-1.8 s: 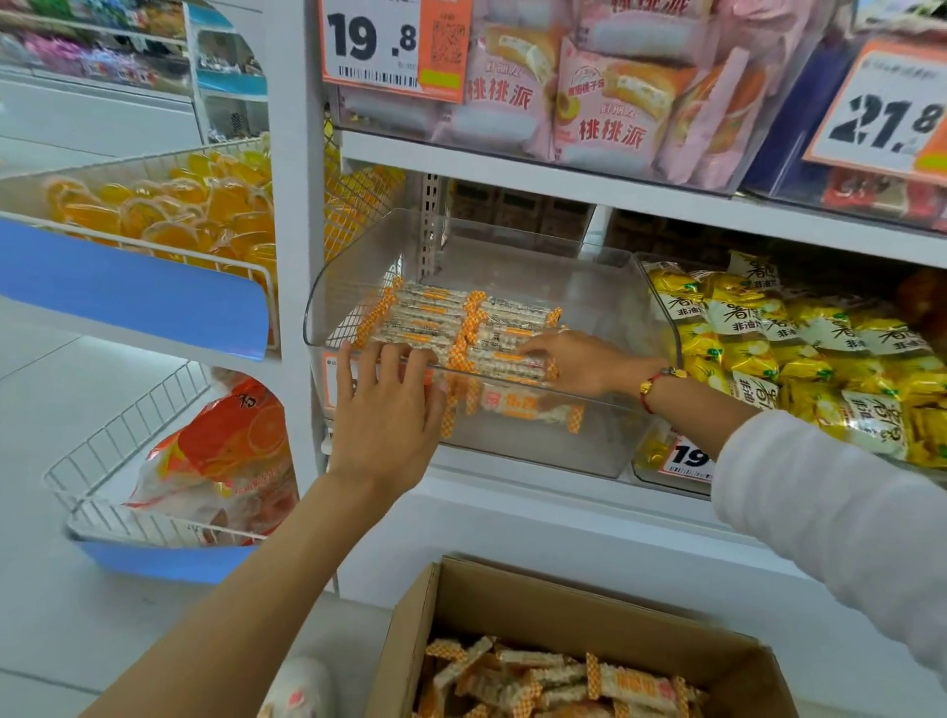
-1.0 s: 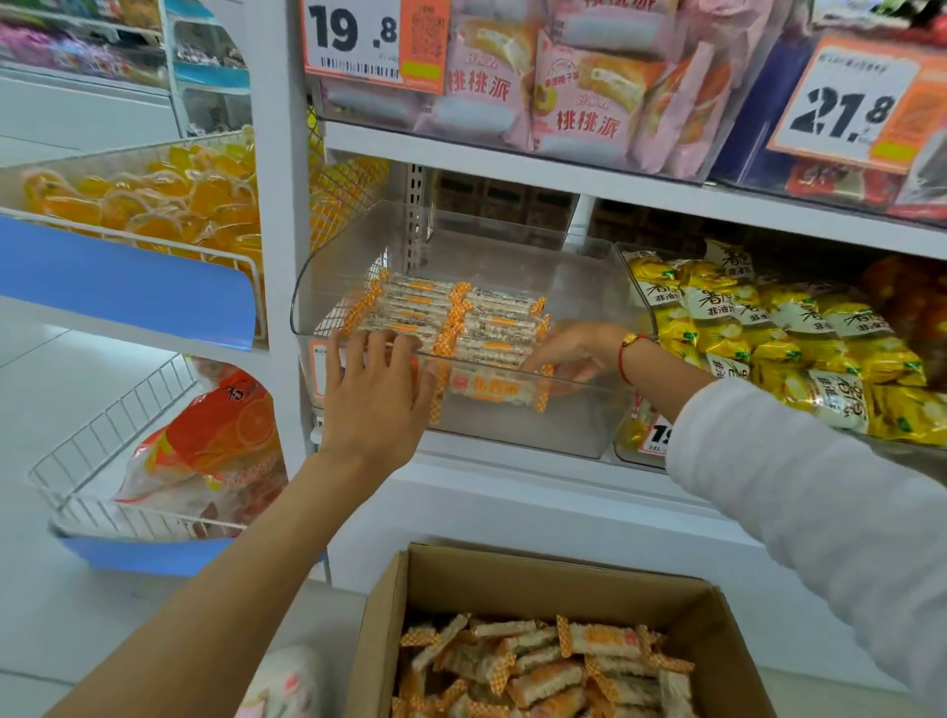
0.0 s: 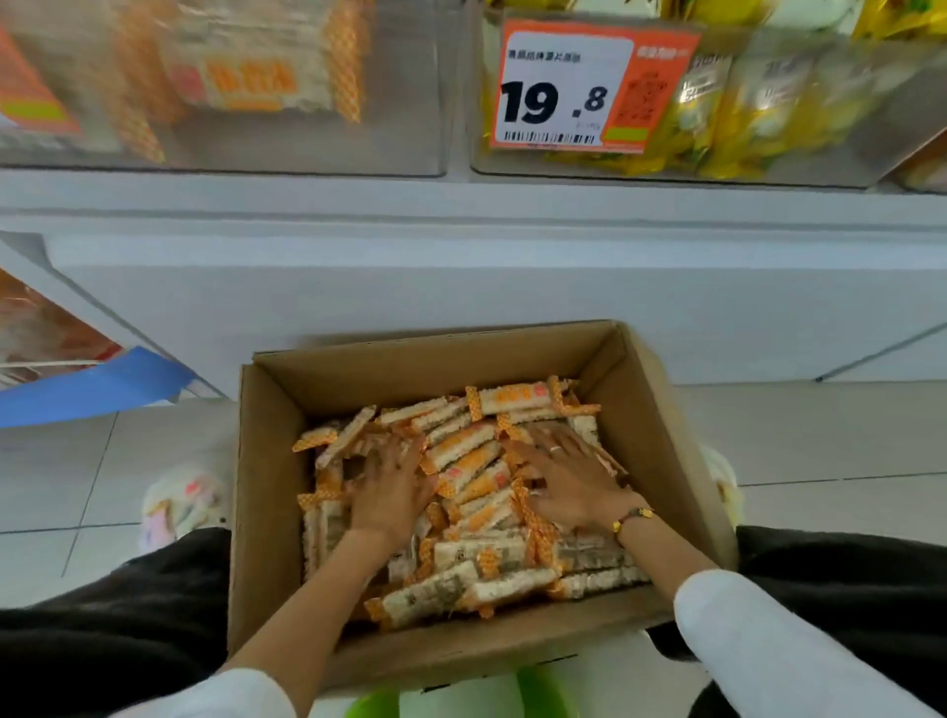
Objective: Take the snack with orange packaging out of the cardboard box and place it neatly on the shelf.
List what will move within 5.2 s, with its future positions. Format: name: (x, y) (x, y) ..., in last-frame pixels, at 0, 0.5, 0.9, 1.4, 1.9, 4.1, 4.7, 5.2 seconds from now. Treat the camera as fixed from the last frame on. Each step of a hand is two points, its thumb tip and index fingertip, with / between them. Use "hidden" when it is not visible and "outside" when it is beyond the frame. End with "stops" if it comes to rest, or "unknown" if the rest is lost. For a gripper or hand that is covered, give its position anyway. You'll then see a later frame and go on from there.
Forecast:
orange and white wrapped snack bar: hidden hidden (518, 429) (374, 305) outside hidden hidden hidden
bunch of orange wrapped snack bars: hidden hidden hidden hidden hidden hidden (489, 560) (518, 479)
left hand: (434, 473)/(419, 431) (429, 478)/(428, 438) (506, 425)/(481, 373) (320, 238)/(326, 177) outside (460, 524)/(461, 515) (469, 573)/(466, 509) (427, 500)/(428, 447)
right hand: (524, 493)/(507, 435) (537, 469)/(525, 425) (508, 438)/(520, 423) (363, 302)/(349, 183) outside (502, 586)/(476, 531) (495, 582)/(481, 512) (509, 488)/(520, 443)

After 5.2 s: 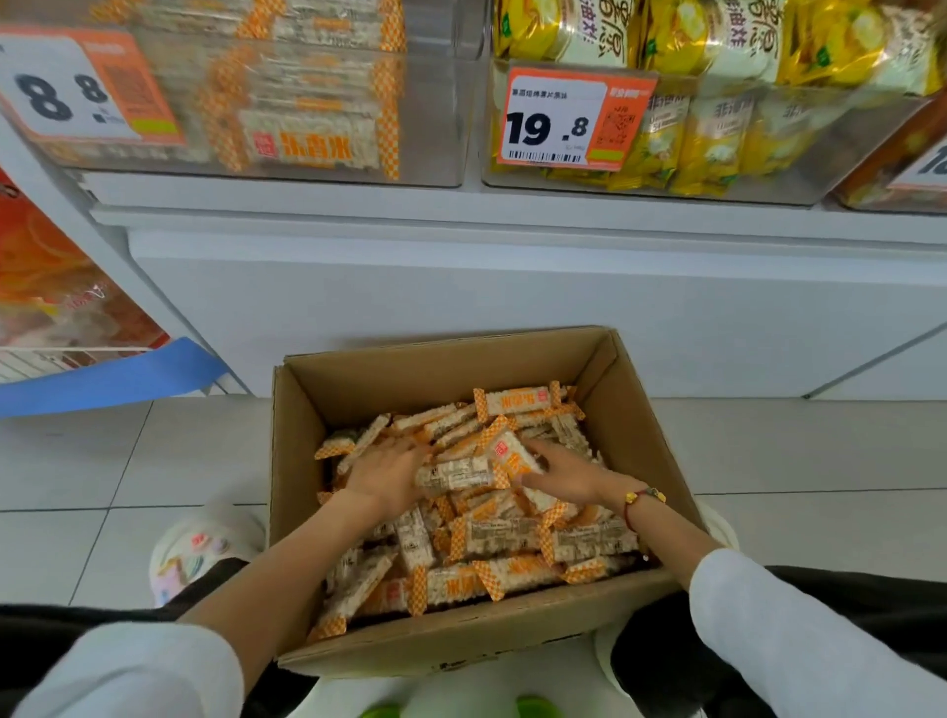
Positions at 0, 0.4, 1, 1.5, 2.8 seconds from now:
bunch of orange wrapped snack bars: (518, 466) (525, 441) (450, 203) outside (429, 103)
left hand: (433, 484)/(436, 437) (451, 466)/(448, 435) (342, 146)/(346, 150) outside (396, 32)/(413, 41)
right hand: (509, 472)/(520, 436) (512, 439)/(529, 413) (448, 232)/(438, 178) outside (490, 86)/(461, 38)

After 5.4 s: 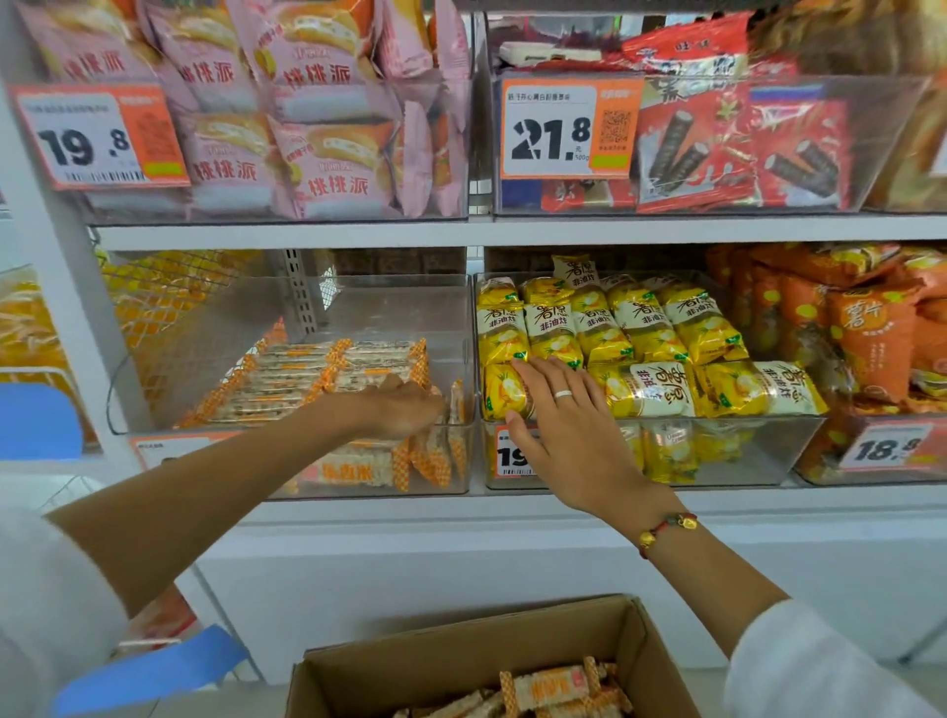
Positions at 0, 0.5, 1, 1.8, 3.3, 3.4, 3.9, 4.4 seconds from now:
orange and white wrapped snack bar: hidden hidden hidden hidden (361, 364) (372, 354) (393, 359) (413, 374)
right hand: (510, 409)/(519, 369) (510, 408)/(516, 371) (520, 427)/(519, 372) outside (380, 439)/(385, 369) (395, 416)/(404, 360) (475, 408)/(486, 364) (477, 407)/(488, 363)

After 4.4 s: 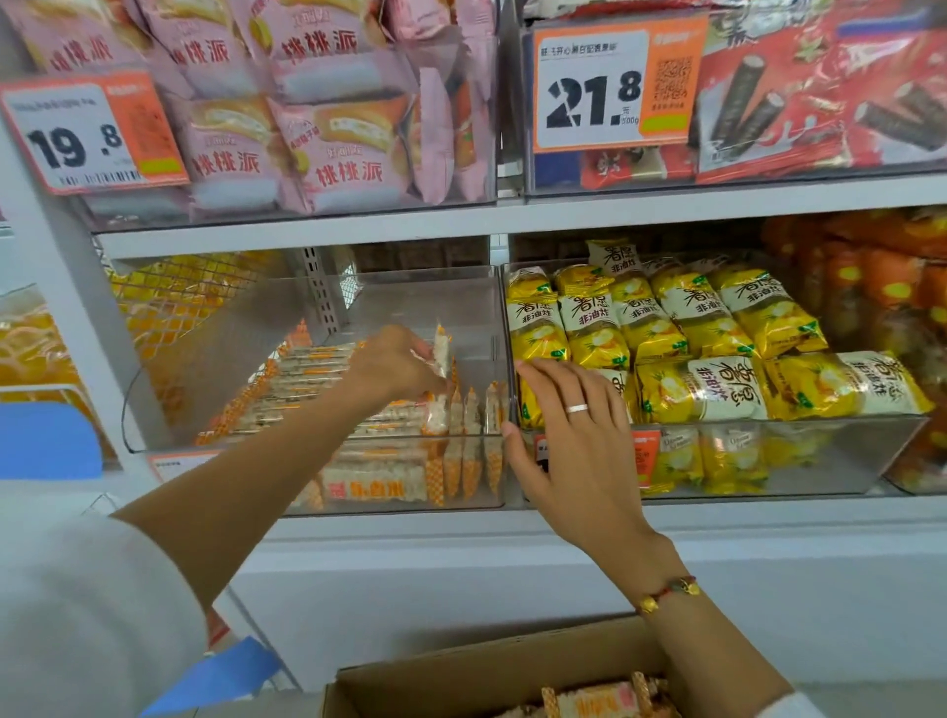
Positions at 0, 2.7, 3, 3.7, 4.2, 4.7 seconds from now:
orange and white wrapped snack bar: (440, 378) (435, 448) stops
right hand: (512, 414)/(523, 364) (510, 416)/(525, 368) (511, 421)/(527, 368) outside outside outside

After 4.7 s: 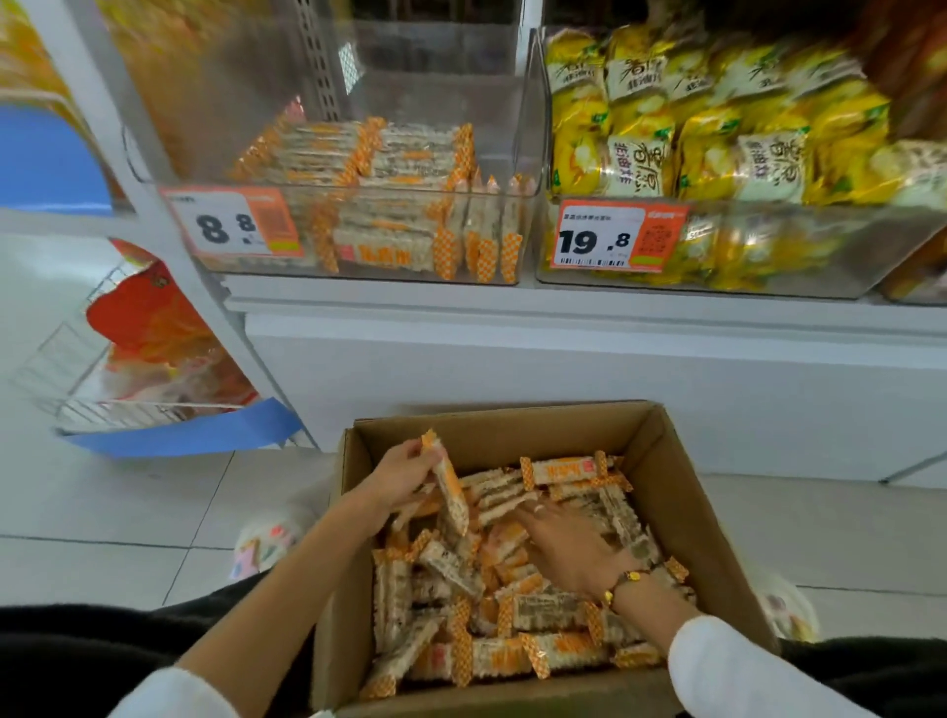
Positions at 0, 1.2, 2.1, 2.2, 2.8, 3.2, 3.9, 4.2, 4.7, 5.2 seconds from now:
bunch of orange wrapped snack bars: (447, 483) (490, 422) (483, 256) (477, 240) (471, 85) (497, 140) (503, 174) (501, 168) (498, 155) (498, 155)
left hand: (440, 445)/(447, 447) (468, 411)/(465, 413) (484, 229)/(494, 245) (489, 226)/(486, 231) (502, 41)/(460, 76) (511, 131)/(476, 143) (496, 165)/(500, 158) unknown
right hand: (526, 536)/(504, 507) (495, 439)/(506, 398) (486, 302)/(509, 233) (476, 286)/(492, 213) (550, 147)/(568, 133) (549, 147)/(569, 131) (552, 144)/(571, 129) (551, 146)/(570, 131) (550, 151)/(569, 123) (565, 479)/(555, 451)

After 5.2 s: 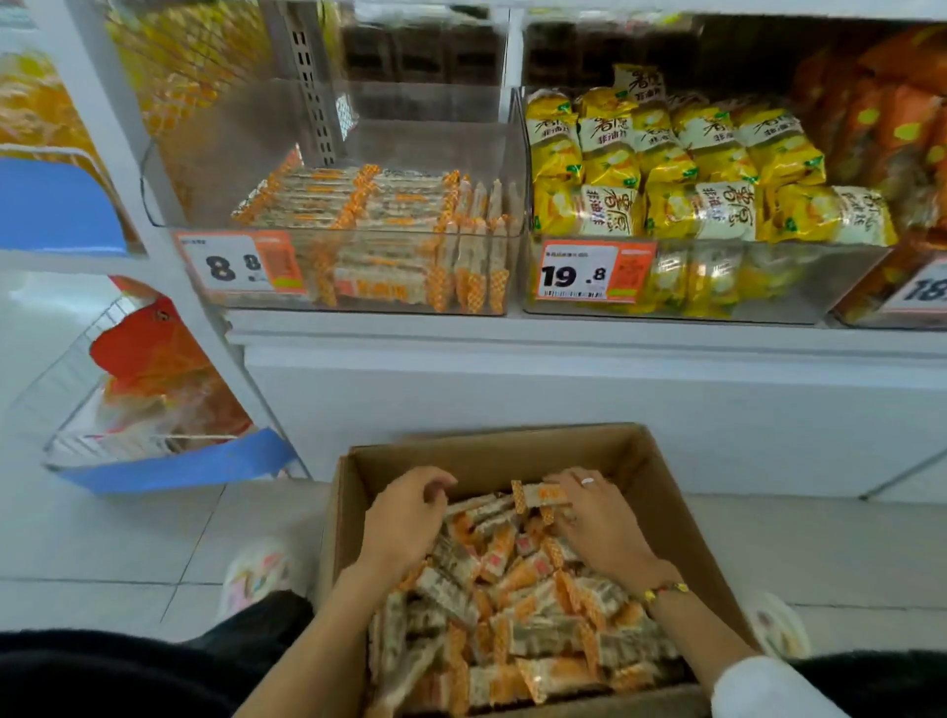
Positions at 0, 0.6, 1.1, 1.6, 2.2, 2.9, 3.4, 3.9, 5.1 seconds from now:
bunch of orange wrapped snack bars: hidden hidden (543, 547) (522, 467) (525, 458) (525, 423) (500, 375) (476, 356) (335, 151)
orange and white wrapped snack bar: hidden hidden (459, 486) (409, 448) (442, 428) (426, 416) (458, 397) (455, 380) (332, 160)
left hand: (446, 478)/(464, 474) (432, 599)/(450, 561) (452, 473)/(450, 482) (413, 449)/(415, 467) (445, 423)/(433, 417) (448, 388)/(445, 405) (471, 369)/(479, 379) (442, 341)/(463, 350) (121, 116)/(32, 44)
right hand: (555, 500)/(545, 474) (536, 626)/(515, 577) (541, 572)/(552, 519) (540, 473)/(516, 467) (514, 485)/(528, 439) (550, 445)/(529, 417) (518, 363)/(508, 349) (494, 350)/(468, 300) (334, 170)/(338, 126)

